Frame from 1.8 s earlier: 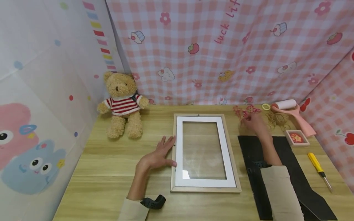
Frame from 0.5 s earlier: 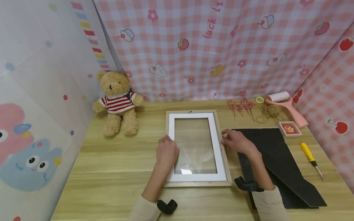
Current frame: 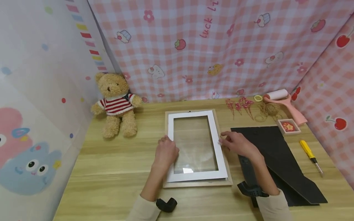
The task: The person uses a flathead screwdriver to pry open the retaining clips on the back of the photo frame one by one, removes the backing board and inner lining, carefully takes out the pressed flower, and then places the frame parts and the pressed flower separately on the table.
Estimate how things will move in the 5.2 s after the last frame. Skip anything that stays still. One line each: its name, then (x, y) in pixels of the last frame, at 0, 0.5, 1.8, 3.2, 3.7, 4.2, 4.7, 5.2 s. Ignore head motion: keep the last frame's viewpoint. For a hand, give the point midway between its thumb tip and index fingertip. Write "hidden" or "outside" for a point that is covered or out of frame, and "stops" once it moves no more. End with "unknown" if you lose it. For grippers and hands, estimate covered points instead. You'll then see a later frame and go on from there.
white rectangular mat board: (195, 144) (198, 143) (136, 173) (204, 154) (252, 155) (263, 159) stops
left hand: (170, 142) (171, 140) (111, 167) (179, 151) (229, 151) (238, 152) (238, 152) (165, 133)
right hand: (216, 136) (218, 134) (160, 167) (231, 153) (276, 158) (285, 160) (292, 160) (233, 138)

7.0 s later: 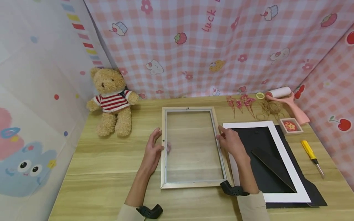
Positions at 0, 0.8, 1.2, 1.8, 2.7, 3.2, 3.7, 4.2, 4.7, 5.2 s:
clear glass pane: (193, 145) (192, 146) (192, 146) (192, 146) (194, 144) (186, 148) (152, 155) (124, 172) (107, 177) (102, 179)
left hand: (162, 136) (167, 136) (166, 134) (167, 136) (164, 133) (154, 132) (122, 149) (97, 161) (83, 169) (85, 170)
right hand: (215, 130) (215, 130) (215, 131) (214, 130) (215, 131) (208, 131) (179, 150) (152, 165) (138, 173) (133, 173)

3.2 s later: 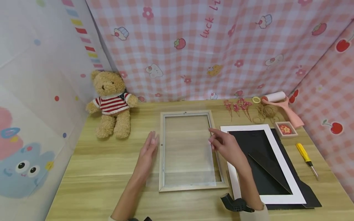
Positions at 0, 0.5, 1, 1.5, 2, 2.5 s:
clear glass pane: (184, 149) (152, 156) (123, 172) (106, 178) (101, 180) (101, 180)
left hand: (153, 134) (121, 150) (95, 163) (81, 171) (83, 172) (89, 170)
right hand: (206, 133) (178, 151) (151, 166) (136, 174) (131, 174) (131, 172)

